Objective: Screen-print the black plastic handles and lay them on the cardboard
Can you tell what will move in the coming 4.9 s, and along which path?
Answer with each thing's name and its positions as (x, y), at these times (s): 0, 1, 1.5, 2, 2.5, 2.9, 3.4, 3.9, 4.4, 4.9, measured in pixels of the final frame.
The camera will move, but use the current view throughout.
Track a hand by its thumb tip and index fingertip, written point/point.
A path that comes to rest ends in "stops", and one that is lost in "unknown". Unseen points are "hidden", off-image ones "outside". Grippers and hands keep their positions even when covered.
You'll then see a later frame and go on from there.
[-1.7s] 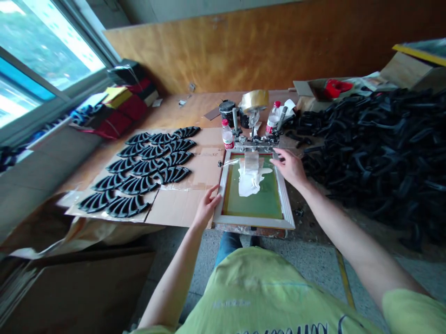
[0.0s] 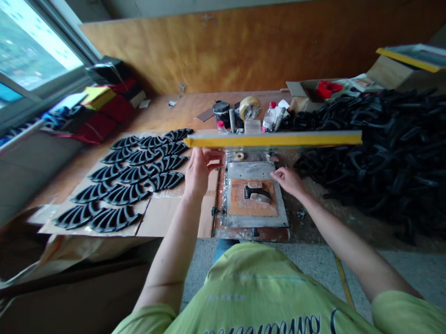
screen printing frame with green mesh: (270, 143) (259, 131) (259, 131) (259, 131) (259, 131) (259, 131) (259, 131) (256, 191) stops
small wooden squeegee: (252, 128) (252, 128) (252, 128) (252, 128) (252, 128) (252, 128) (252, 128) (252, 128) (251, 191) (252, 200)
black plastic handle: (257, 193) (198, 210) (198, 210) (198, 209) (202, 203) stops
black plastic handle: hidden (304, 168) (303, 171) (309, 190) (312, 193) (307, 191) (254, 192) hidden hidden hidden
left hand: (198, 149)/(213, 150) (201, 217)/(199, 220) (202, 216)/(199, 218) (203, 216)/(199, 218) (206, 210)/(202, 213) (205, 212)/(199, 217) (198, 145)/(206, 141) (222, 198)/(222, 193) (225, 202)/(223, 197) (225, 201)/(223, 196)
right hand: (278, 165)/(280, 167) (297, 159)/(305, 155) (292, 164)/(296, 158) (300, 194)/(301, 188) (310, 193)/(317, 189) (306, 192)/(308, 184) (253, 195)/(246, 193) (276, 160)/(276, 148) (257, 194)/(256, 198) (256, 202)/(252, 202)

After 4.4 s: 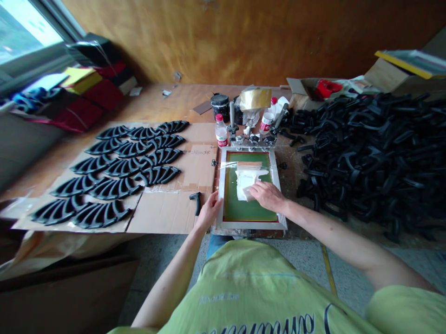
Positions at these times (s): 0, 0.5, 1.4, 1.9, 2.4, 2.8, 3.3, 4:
screen printing frame with green mesh: (251, 186) (251, 186) (266, 125) (266, 125) (266, 125) (273, 146) (251, 188) (250, 187)
small wooden squeegee: (249, 188) (251, 197) hidden hidden hidden (255, 126) (248, 169) (251, 197)
black plastic handle: hidden hidden (252, 186) (224, 195) (193, 205) stops
black plastic handle: hidden hidden hidden (314, 191) (271, 186) (252, 189) hidden hidden
left hand: (221, 199)/(219, 193) (222, 198)/(220, 192) (231, 169)/(236, 176) unknown
right hand: (254, 192)/(253, 195) (253, 199)/(250, 199) (255, 189)/(257, 190) (311, 192)/(315, 189) (274, 185)/(270, 182) (263, 189)/(256, 188) (249, 175)/(247, 168) (254, 198)/(248, 199)

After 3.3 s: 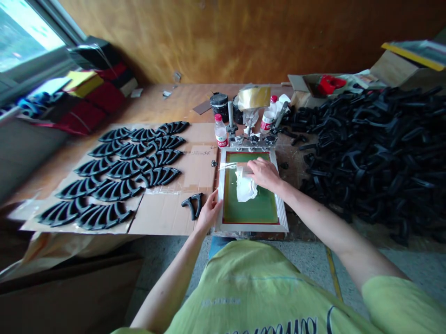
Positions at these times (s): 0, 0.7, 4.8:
screen printing frame with green mesh: (252, 188) (250, 187) (265, 163)
small wooden squeegee: (246, 171) (249, 201) (249, 137)
left hand: (224, 201)/(218, 192) (223, 200)/(220, 195) (190, 153)/(210, 154)
right hand: (248, 175)/(247, 169) (255, 200)/(248, 200) (277, 165)/(277, 167)

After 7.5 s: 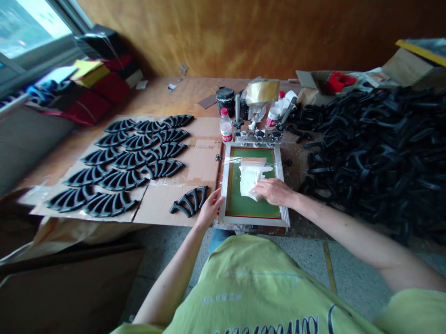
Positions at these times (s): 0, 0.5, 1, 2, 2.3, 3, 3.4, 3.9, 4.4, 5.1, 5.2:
screen printing frame with green mesh: (253, 183) (254, 182) (279, 141) (278, 119) (278, 119) (278, 119) (278, 119) (278, 119) (261, 175) (254, 183) (254, 182)
small wooden squeegee: (256, 192) (251, 174) (257, 121) (257, 121) (257, 121) (257, 121) (257, 121) (257, 121) (257, 121) (258, 189) (256, 181)
black plastic handle: (203, 196) (203, 196) (203, 196) (203, 196) (203, 196) (201, 196) (168, 191) stops
black plastic handle: (196, 198) (196, 198) (196, 198) (196, 198) (196, 198) (194, 196) (161, 191) stops
black plastic handle: (189, 201) (189, 201) (189, 201) (189, 201) (189, 201) (186, 196) (153, 189) stops
black plastic handle: (180, 208) (180, 208) (180, 208) (180, 208) (180, 208) (174, 197) (144, 189) (147, 191) stops
black plastic handle: hidden hidden (257, 185) (173, 219) (177, 212) (167, 204) (136, 194) stops
black plastic handle: hidden hidden hidden hidden (305, 177) (251, 184) (250, 182) (255, 185) hidden hidden hidden
left hand: (225, 197)/(221, 190) (224, 196)/(220, 189) (198, 133)/(215, 135) (179, 216)/(183, 221) (182, 213)/(181, 217) (198, 206)/(191, 201) (163, 202)/(159, 195) (184, 166)/(184, 160) (209, 168)/(219, 170) (227, 193)/(224, 187) (226, 193)/(224, 188)
right hand: (261, 189)/(257, 193) (253, 182)/(248, 177) (275, 165)/(279, 166) (298, 184)/(301, 187) (299, 178)/(306, 176) (257, 186)/(257, 185) (257, 185)/(257, 183) (247, 201)/(242, 189) unknown

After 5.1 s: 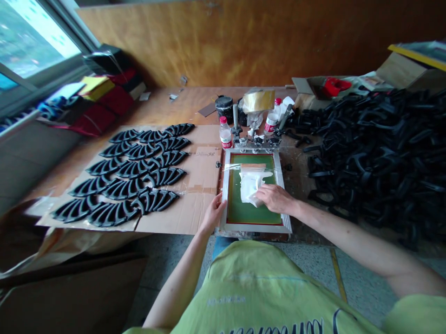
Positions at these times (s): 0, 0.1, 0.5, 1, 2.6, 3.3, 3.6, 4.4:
screen printing frame with green mesh: (254, 189) (254, 188) (255, 189) (277, 137) (275, 137) (258, 180) (254, 189) (276, 140)
small wooden squeegee: (256, 197) (254, 189) (249, 185) (254, 121) (254, 121) (254, 191) (254, 188) (256, 125)
left hand: (227, 200)/(225, 194) (227, 200)/(225, 195) (227, 200)/(224, 193) (200, 136)/(215, 137) (191, 135)/(213, 138) unknown
right hand: (262, 196)/(259, 200) (261, 194)/(258, 197) (253, 191)/(250, 189) (273, 175)/(277, 178) (261, 192)/(254, 191) (260, 191)/(254, 195) (260, 194)/(255, 196) (276, 169)/(280, 171)

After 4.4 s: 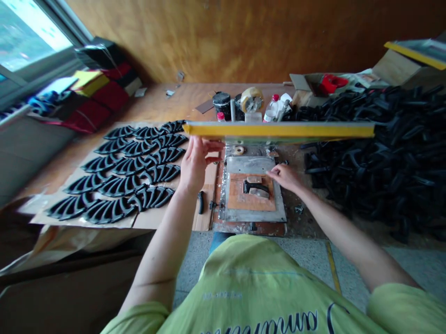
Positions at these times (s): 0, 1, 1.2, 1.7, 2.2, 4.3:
screen printing frame with green mesh: (273, 135) (268, 121) (268, 121) (268, 121) (268, 121) (252, 184)
small wooden squeegee: (254, 118) hidden hidden hidden hidden (251, 187)
black plastic handle: (201, 201) (201, 201) (201, 199) (205, 174) stops
black plastic handle: (256, 186) (200, 200) (190, 203) (197, 180) (200, 174) (201, 178)
black plastic handle: hidden (330, 205) (330, 204) (272, 180) (254, 185) hidden
right hand: (274, 164)/(277, 166) (332, 206)/(324, 201) (330, 207)/(322, 196) (276, 176)/(279, 178) (256, 186)/(262, 188) (260, 190)/(255, 193)

